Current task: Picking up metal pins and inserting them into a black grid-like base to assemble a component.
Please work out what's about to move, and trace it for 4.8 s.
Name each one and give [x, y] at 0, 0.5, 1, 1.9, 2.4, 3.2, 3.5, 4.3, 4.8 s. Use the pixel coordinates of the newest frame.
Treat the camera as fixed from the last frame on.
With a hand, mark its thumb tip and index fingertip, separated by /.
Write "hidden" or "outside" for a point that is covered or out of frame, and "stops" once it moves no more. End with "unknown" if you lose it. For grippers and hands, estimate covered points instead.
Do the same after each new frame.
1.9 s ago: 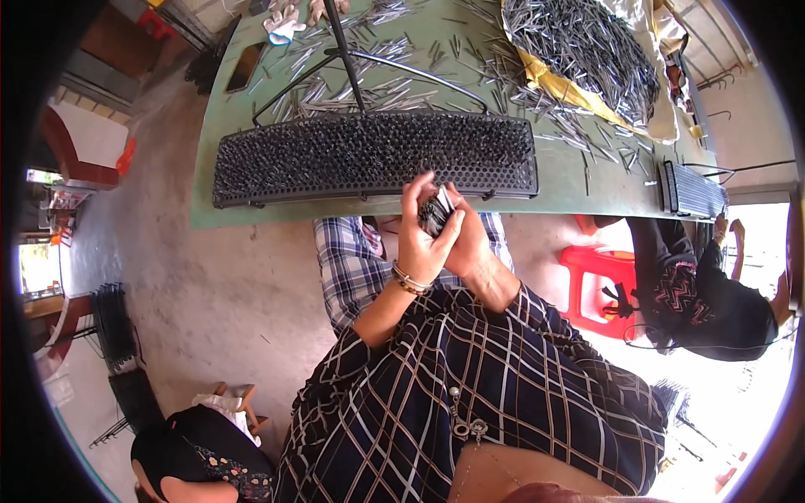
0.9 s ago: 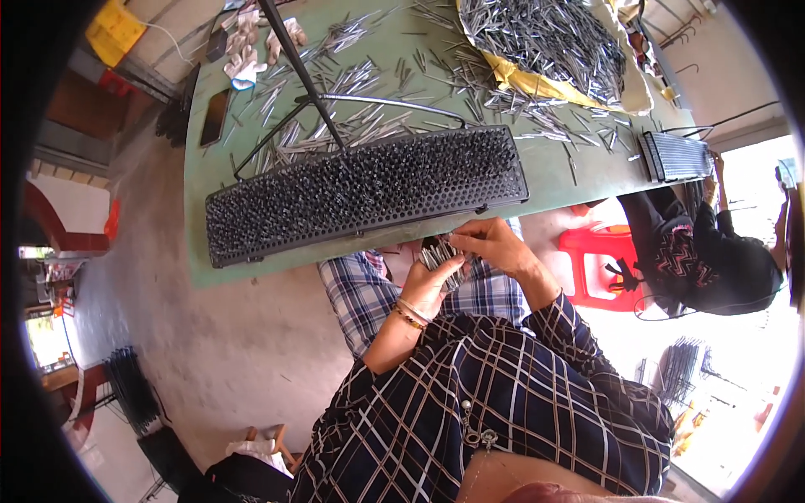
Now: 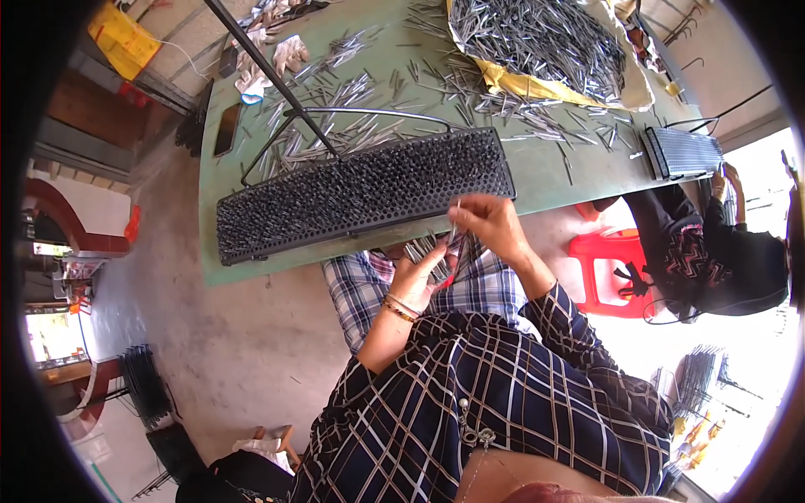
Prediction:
right hand: [453, 214]/[452, 206] [431, 179]/[432, 164] [430, 192]/[429, 181] [449, 174]/[448, 165] [439, 194]/[437, 186] [451, 172]/[451, 160] [448, 182]/[445, 170] [450, 232]/[448, 227] [462, 171]/[463, 161]

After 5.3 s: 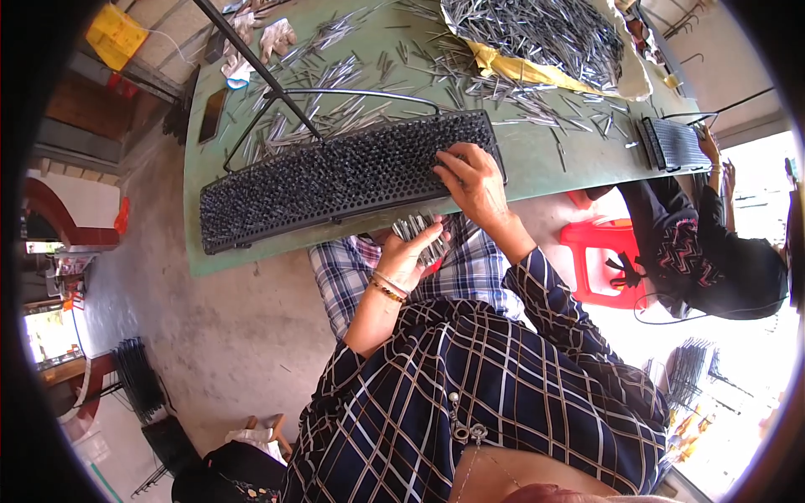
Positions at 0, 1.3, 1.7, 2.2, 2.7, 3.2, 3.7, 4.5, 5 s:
bundle of metal pins: [419, 235] hidden [421, 234] [423, 236] [428, 238] [428, 237] [429, 238] [429, 237] [438, 238]
right hand: [441, 168]/[444, 159] [453, 157]/[453, 150] [461, 150]/[457, 143] [456, 162]/[454, 152] [458, 164]/[457, 155] [450, 203]/[447, 203] [465, 158]/[468, 146] [446, 215]/[447, 209] [491, 145]/[493, 137]

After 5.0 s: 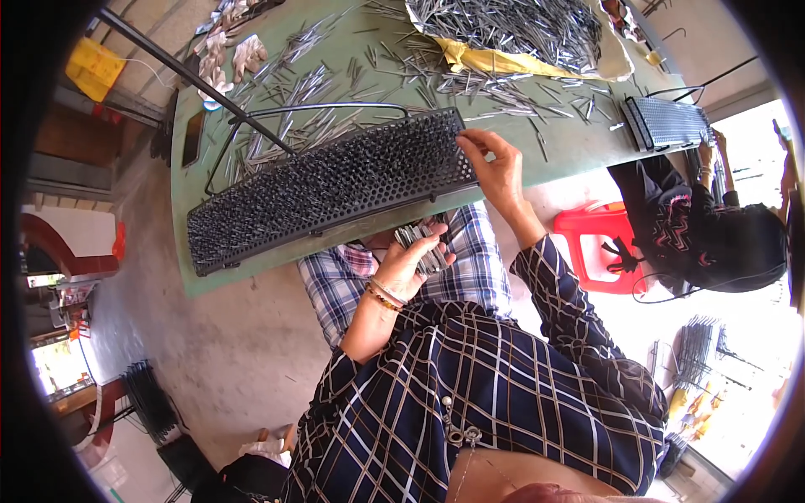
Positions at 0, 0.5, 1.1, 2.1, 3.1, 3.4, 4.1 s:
left hand: [433, 236]/[439, 225] [430, 233]/[430, 225] [428, 229]/[428, 222] [432, 227]/[436, 222] [440, 236]/[443, 220] [441, 235]/[443, 222] [453, 250]/[454, 228]
right hand: [464, 143]/[466, 134] [448, 158]/[451, 152] [453, 156]/[454, 147] [473, 156]/[474, 147] [455, 156]/[457, 148] [458, 154]/[458, 147] [434, 210]/[433, 213]

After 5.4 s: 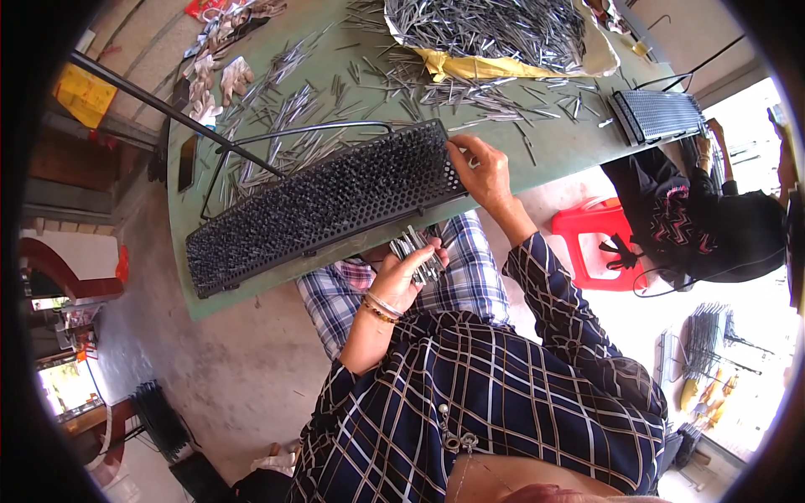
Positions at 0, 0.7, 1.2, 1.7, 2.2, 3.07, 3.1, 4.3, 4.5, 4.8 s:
right hand: [452, 148]/[454, 140] [426, 228]/[426, 224] [436, 206]/[437, 207] [462, 155]/[463, 153] [451, 144]/[454, 138] [466, 153]/[465, 148] [466, 151]/[465, 145] [460, 149]/[461, 140] [461, 148]/[463, 140] [455, 159]/[456, 149]

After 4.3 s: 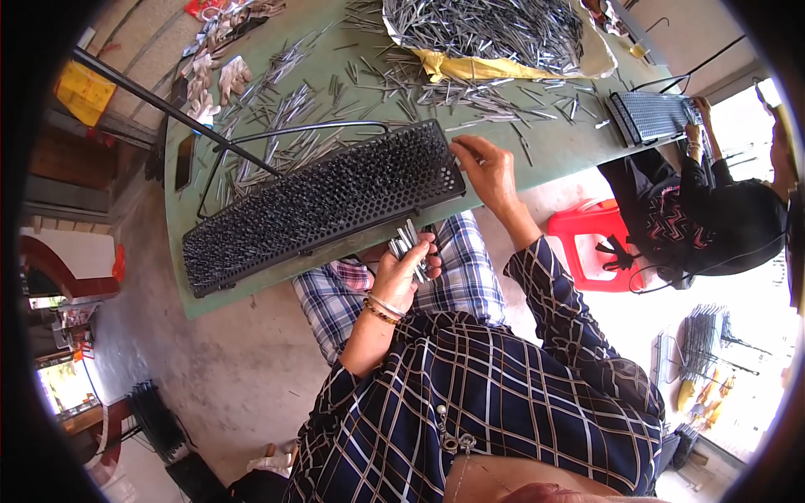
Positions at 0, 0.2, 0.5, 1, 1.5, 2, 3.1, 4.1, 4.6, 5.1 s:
right hand: [456, 149]/[457, 141] [457, 148]/[458, 140] [450, 159]/[452, 150] [448, 161]/[450, 152] [444, 177]/[448, 170] [438, 210]/[433, 213] [446, 173]/[444, 156] [422, 169]/[421, 159] [419, 180]/[418, 167] [423, 188]/[423, 177]

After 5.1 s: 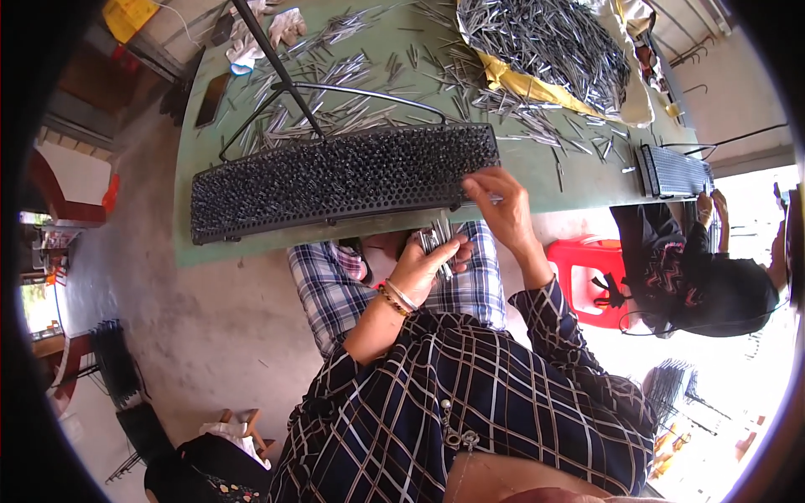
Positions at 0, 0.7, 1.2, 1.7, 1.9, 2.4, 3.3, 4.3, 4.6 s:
left hand: [457, 243]/[463, 238] [456, 225]/[465, 224] [459, 237]/[469, 238] [462, 240]/[471, 240] [462, 242]/[471, 242] [464, 243]/[472, 244] [466, 245]/[475, 247] stops
right hand: [470, 187]/[472, 176] [485, 189]/[480, 184] [487, 165]/[484, 155] [491, 164]/[491, 155] [494, 165]/[494, 155] [493, 167]/[491, 156] [483, 181]/[480, 167] [503, 168]/[505, 157] [492, 177]/[492, 167]

